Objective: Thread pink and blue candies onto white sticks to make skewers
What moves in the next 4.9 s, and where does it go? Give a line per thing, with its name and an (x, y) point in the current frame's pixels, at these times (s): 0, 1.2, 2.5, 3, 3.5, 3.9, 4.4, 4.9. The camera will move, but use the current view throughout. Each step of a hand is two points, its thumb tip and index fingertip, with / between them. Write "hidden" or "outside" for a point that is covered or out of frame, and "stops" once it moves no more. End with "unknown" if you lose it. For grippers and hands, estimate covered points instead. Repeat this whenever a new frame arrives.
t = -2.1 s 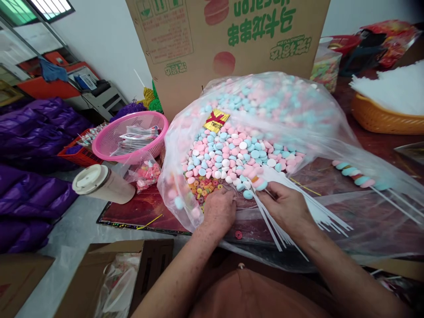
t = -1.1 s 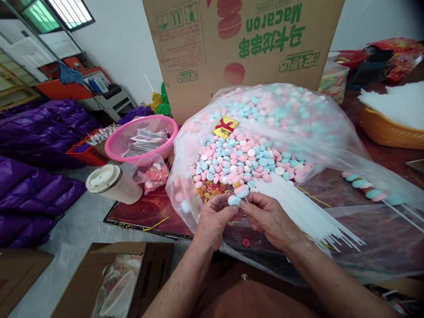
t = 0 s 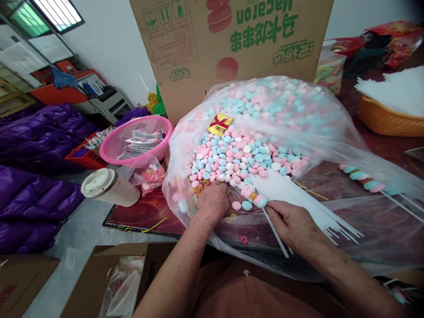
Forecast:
candy skewer on white stick: (260, 203) (262, 208) (248, 200) (254, 187) (259, 217) (256, 216) (247, 215) (240, 217)
blue and white candy: hidden hidden hidden (240, 198) (227, 193) (230, 197) (225, 196) (224, 200)
left hand: (226, 194)/(228, 198) (229, 199)/(229, 201) (236, 203)/(235, 202) (250, 204)/(246, 191) (233, 197)/(226, 188) (231, 204)/(229, 190) (221, 188)/(221, 186) (222, 189)/(226, 195)
right hand: (267, 209)/(267, 218) (269, 215)/(270, 227) (250, 204)/(248, 208) (243, 195)/(241, 195) (272, 230)/(276, 246) (272, 231)/(272, 242) (259, 228)/(257, 239) (251, 228)/(246, 236)

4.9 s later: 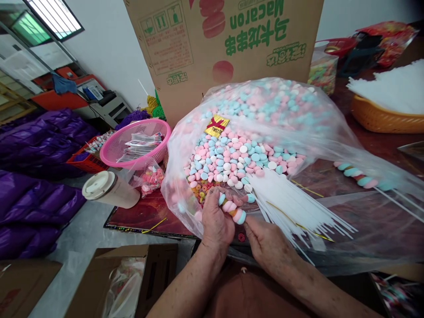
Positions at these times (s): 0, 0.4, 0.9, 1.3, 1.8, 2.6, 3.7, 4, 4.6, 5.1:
candy skewer on white stick: (237, 215) (230, 209) (257, 203) (255, 215) (255, 216) (258, 202) (365, 188) stops
candy skewer on white stick: hidden hidden hidden hidden hidden hidden hidden hidden (248, 189) (248, 198)
blue and pink candy: hidden hidden hidden hidden hidden hidden (245, 197) (226, 187) (233, 193) (226, 191)
blue and white candy: (222, 199) (223, 194) (240, 184) (231, 197) (228, 203) (245, 188) (329, 171) stops
left hand: (220, 188)/(224, 193) (224, 181)/(225, 186) (252, 199)/(235, 182) (239, 207)/(240, 191) (242, 214)/(245, 193) (236, 178)/(241, 179) (242, 201)/(247, 198) (229, 193)/(228, 185) (238, 196)/(242, 187) (235, 193)/(232, 188)
right hand: (248, 225)/(244, 234) (248, 218)/(242, 222) (270, 218)/(272, 234) (269, 227)/(279, 247) (267, 228)/(283, 251) (282, 212)/(278, 223) (292, 184)/(291, 190) (290, 179)/(287, 182) (237, 191)/(237, 195) (248, 203)/(238, 203)

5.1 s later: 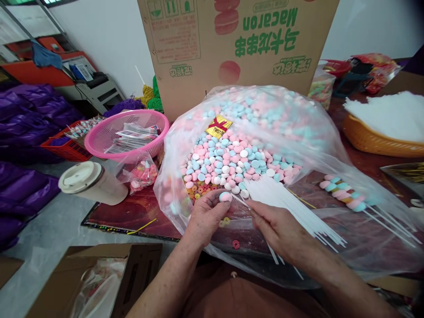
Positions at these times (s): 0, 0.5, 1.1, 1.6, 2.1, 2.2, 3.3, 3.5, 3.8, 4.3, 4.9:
candy skewer on white stick: (248, 206) (245, 212) (236, 216) (251, 217) (243, 219) (245, 215) (246, 222) (245, 221) (244, 217) (244, 210) (233, 175)
blue and pink candy: (225, 197) (227, 198) (242, 217) (248, 215) (240, 217) (242, 214) (244, 220) (243, 219) (242, 216) (243, 210) (233, 175)
left hand: (236, 200)/(231, 194) (234, 202)/(232, 195) (239, 224)/(241, 207) (218, 198)/(217, 201) (228, 206)/(224, 200) (233, 212)/(230, 192) (211, 201)/(209, 202) (211, 200)/(211, 201) (227, 202)/(221, 201) (232, 207)/(237, 201) (229, 188)/(229, 187)
right hand: (249, 212)/(237, 211) (255, 223)/(246, 221) (254, 229)/(245, 231) (257, 222)/(254, 232) (253, 230)/(247, 235) (250, 221)/(246, 230) (250, 227)/(250, 239) (251, 226)/(251, 238) (251, 225)/(249, 235) (249, 218)/(244, 226) (231, 183)/(232, 185)

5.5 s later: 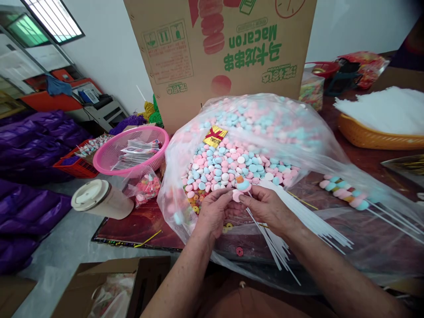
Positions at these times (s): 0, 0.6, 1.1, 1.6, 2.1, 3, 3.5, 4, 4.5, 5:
candy skewer on white stick: (244, 187) (251, 216) (248, 218) (234, 215) (247, 212) (241, 225) (259, 219) (248, 227) (245, 231) (241, 214)
blue and pink candy: (244, 186) (251, 216) (248, 218) (233, 215) (248, 213) (243, 226) (259, 220) (252, 229) (249, 233) (244, 217)
pink and white candy: (237, 195) (225, 197) (230, 202) (223, 206) (240, 202) (232, 217) (248, 210) (238, 220) (235, 226) (233, 209)
left hand: (235, 192)/(236, 191) (230, 199)/(225, 193) (232, 206)/(232, 198) (217, 197)/(220, 191) (229, 202)/(231, 198) (225, 215)/(221, 210) (226, 213)/(225, 211) (219, 214)/(220, 209) (220, 220)/(223, 216) (222, 210)/(226, 193)
right hand: (239, 196)/(239, 198) (261, 226)/(257, 233) (262, 232)/(256, 233) (241, 221)/(239, 233) (255, 220)/(251, 228) (252, 235)/(248, 244) (265, 227)/(269, 240) (261, 238)/(262, 251) (264, 248)/(258, 253) (249, 224)/(246, 233)

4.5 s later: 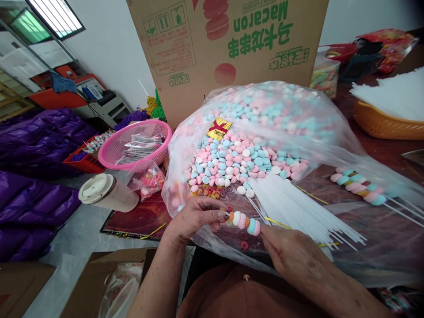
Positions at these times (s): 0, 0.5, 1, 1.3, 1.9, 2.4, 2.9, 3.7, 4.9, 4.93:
candy skewer on white stick: (250, 225) (243, 207) (227, 195) (224, 199) (224, 174) (249, 175) (256, 188) (257, 219) (242, 217) (242, 216)
blue and pink candy: (254, 227) (246, 209) (228, 196) (225, 201) (224, 175) (250, 179) (259, 191) (264, 224) (248, 223) (247, 221)
pink and white candy: (240, 220) (235, 201) (220, 188) (219, 193) (219, 169) (244, 167) (251, 178) (249, 213) (237, 213) (237, 212)
round white candy: hidden hidden hidden hidden hidden (240, 195) (250, 201) (230, 197) (227, 204) (226, 203)
left hand: (225, 214)/(227, 210) (227, 204)/(230, 186) (217, 194)/(220, 181) (219, 198)/(226, 187) (217, 186)/(221, 183) (236, 189)/(237, 189) (251, 201)/(250, 193) (235, 200)/(231, 191) (224, 189)/(229, 192) (224, 189)/(228, 192)
right hand: (269, 242)/(263, 247) (254, 218)/(251, 227) (241, 206)/(239, 217) (235, 210)/(232, 217) (226, 182)/(225, 183) (250, 186)/(251, 184) (249, 198)/(248, 200) (274, 231)/(264, 236) (254, 233)/(248, 238) (255, 234)/(248, 237)

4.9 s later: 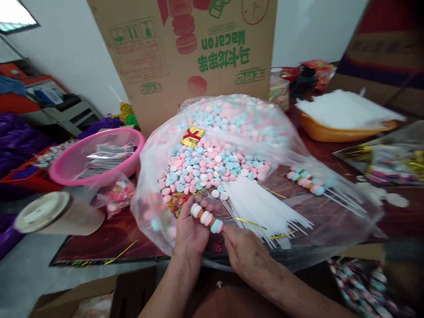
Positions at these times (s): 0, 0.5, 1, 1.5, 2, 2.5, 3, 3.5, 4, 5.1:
candy skewer on white stick: (211, 222) (218, 223) (279, 195) stops
white stick: hidden hidden hidden hidden (223, 194) (215, 199) (217, 207) (212, 228) (223, 217) (240, 210)
blue and pink candy: (217, 226) (221, 225) (281, 199) stops
round white candy: hidden hidden hidden (191, 202) (196, 208) (202, 205) (204, 213) (207, 213) (203, 212) (235, 206)
pink and white candy: (207, 218) (213, 220) (276, 190) stops
round white candy: (196, 210) (209, 213) (270, 181) stops
left hand: (197, 196)/(200, 200) (208, 199)/(211, 204) (219, 199)/(220, 193) (191, 205)/(189, 200) (198, 206)/(196, 202) (209, 211)/(204, 200) (210, 216)/(206, 211) (206, 215)/(208, 209) (206, 212)/(204, 208) (203, 201)/(201, 196)

